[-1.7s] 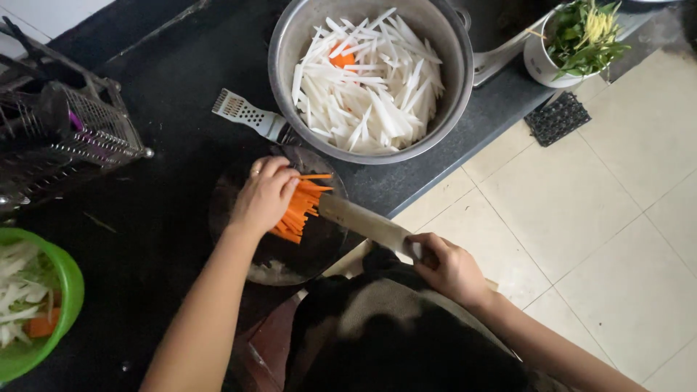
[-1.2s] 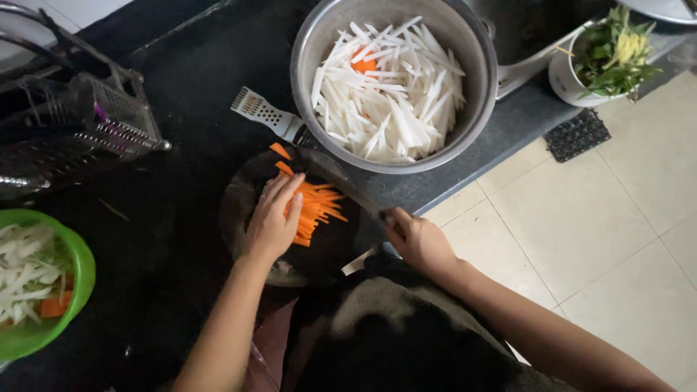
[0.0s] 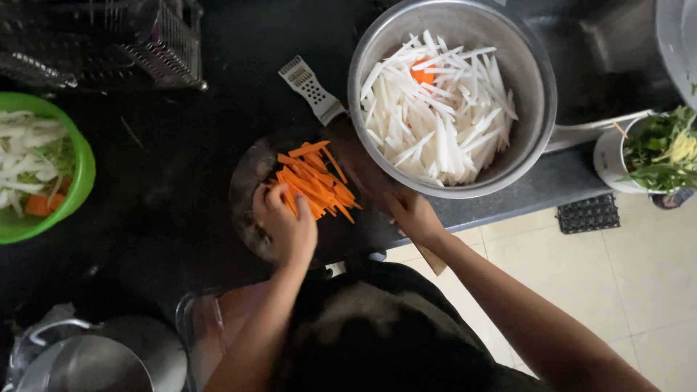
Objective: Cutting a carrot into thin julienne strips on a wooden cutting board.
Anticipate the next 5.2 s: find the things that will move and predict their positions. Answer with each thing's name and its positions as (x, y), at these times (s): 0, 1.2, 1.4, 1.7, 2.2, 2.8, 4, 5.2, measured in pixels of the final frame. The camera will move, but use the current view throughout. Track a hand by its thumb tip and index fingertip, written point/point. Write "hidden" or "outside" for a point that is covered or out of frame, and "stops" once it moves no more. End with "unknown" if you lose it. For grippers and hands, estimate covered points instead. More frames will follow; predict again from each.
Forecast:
large kitchen knife: (376, 191) (357, 221) (349, 218) (413, 199) (526, 153) (380, 196) (333, 241) (549, 189)
large bunch of carrot strips: (316, 183) (321, 191) (319, 188) (387, 129) (450, 110) stops
small bunch of carrot strips: hidden (278, 220) (278, 220) (278, 220) (278, 220) (298, 202) (277, 182) (464, 90)
left hand: (295, 192)/(284, 181) (321, 186)/(307, 163) (312, 182)/(296, 157) (401, 127)/(395, 89) (423, 125)/(430, 95) (310, 205)/(271, 183) (298, 196)/(286, 178) (448, 84)/(456, 77)
right hand: (387, 197)/(387, 201) (354, 233)/(360, 238) (347, 234)/(351, 235) (415, 206)/(419, 214) (518, 192)/(517, 191) (399, 229)/(406, 226) (335, 256)/(346, 257) (540, 215)/(533, 214)

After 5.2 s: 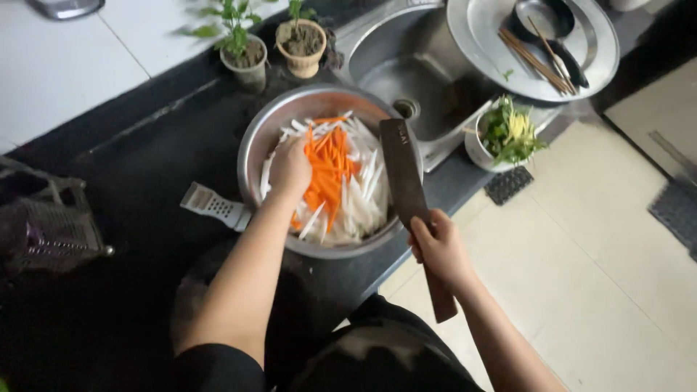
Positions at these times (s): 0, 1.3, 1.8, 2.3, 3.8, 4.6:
large kitchen knife: (409, 196) (400, 126) (397, 127) (398, 122) (402, 125) (404, 121)
small bunch of carrot strips: (318, 147) (340, 143) (340, 143) hidden hidden hidden
peeled carrot with thick end: hidden hidden hidden (297, 122) (222, 297) (222, 297)
left hand: (303, 149)/(307, 140) (315, 140)/(302, 137) (332, 152)/(302, 140) (318, 127)/(293, 108) (334, 186)/(321, 192) (302, 252)/(296, 254)
right hand: (414, 220)/(412, 221) (405, 153)/(402, 153) (406, 152)/(402, 156) (403, 148)/(417, 156) (400, 148)/(402, 152) (403, 149)/(407, 152)

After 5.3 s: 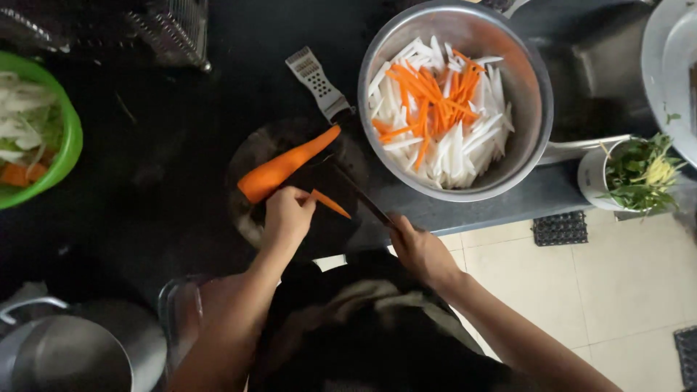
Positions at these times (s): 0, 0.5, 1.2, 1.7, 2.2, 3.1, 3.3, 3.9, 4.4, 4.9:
large kitchen knife: (368, 204) (357, 222) (357, 224) (356, 219) (383, 207) (509, 196) (500, 201) (360, 165) (323, 199) (319, 202)
peeled carrot with thick end: (283, 167) (283, 167) (283, 167) (283, 167) (283, 167) (283, 167) (286, 168) (295, 172) (289, 187) (271, 199)
thin carrot sliver: (330, 204) (327, 203) (328, 204) (328, 206) (340, 180) hidden hidden hidden hidden hidden
left hand: (313, 198)/(309, 197) (310, 199)/(309, 200) (316, 202)/(313, 204) (314, 201)/(312, 206) (315, 201)/(326, 177) (455, 129)/(457, 128) (434, 99)/(437, 91) (297, 203)/(284, 167) (288, 213)/(274, 186) (288, 210)/(256, 188)
right hand: (391, 235)/(394, 227) (388, 248)/(379, 235) (388, 253)/(379, 239) (386, 244)/(381, 228) (405, 229)/(406, 220) (522, 231)/(535, 199) (515, 239)/(528, 205) (373, 202)/(371, 181) (346, 220)/(340, 206) (344, 226)/(342, 215)

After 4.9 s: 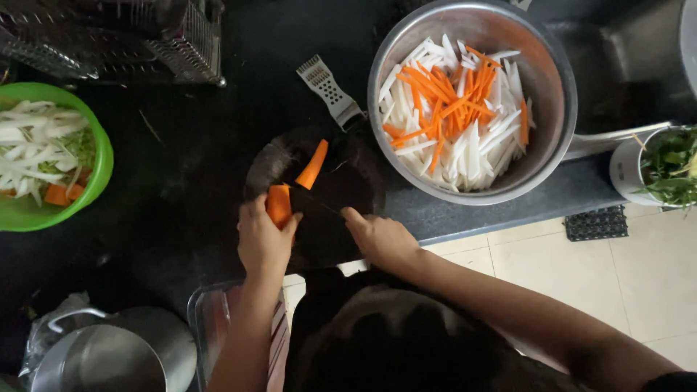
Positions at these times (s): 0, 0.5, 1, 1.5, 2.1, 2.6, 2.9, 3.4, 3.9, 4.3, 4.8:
large kitchen knife: (327, 207) (360, 176) (352, 191) (351, 187) (353, 191) (349, 183) (352, 179) (352, 189) (354, 188) (349, 185) (358, 181)
tapered carrot tip piece: (313, 166) (321, 169) (320, 171) (325, 172) stops
left hand: (295, 216)/(264, 197) (328, 174)/(310, 162) (321, 175)/(310, 171) (328, 178)/(316, 173) (323, 176)/(312, 175) (329, 179)/(317, 174) (328, 178)/(317, 174) (328, 178)/(317, 174) (330, 178)/(319, 175) (331, 182)/(320, 177) (339, 190)/(320, 177)
right hand: (352, 229)/(350, 219) (370, 205)/(372, 193) (370, 217)/(368, 202) (369, 214)/(366, 198) (370, 219)/(370, 211) (367, 213)/(359, 199) (369, 210)/(370, 195) (371, 218)/(370, 206) (375, 219)/(373, 203) (364, 215)/(364, 194) (375, 209)/(379, 194)

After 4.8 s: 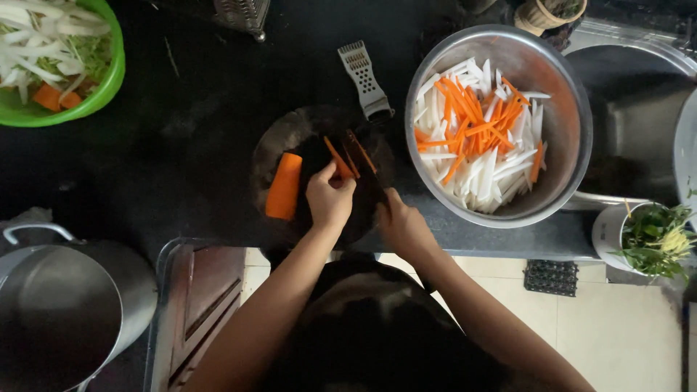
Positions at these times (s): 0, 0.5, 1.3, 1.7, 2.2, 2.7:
tapered carrot tip piece: (340, 160) (338, 158) (341, 167) (341, 169) (339, 159) (356, 167)
left hand: (351, 178)/(334, 161) (353, 174)/(338, 166) (352, 179)/(342, 168) (350, 178)/(340, 169) (348, 183)/(343, 173) (355, 179)/(359, 173)
right hand: (377, 208)/(384, 195) (386, 218)/(388, 209) (381, 219)/(383, 200) (372, 216)/(379, 199) (383, 215)/(387, 205) (390, 226)/(398, 195)

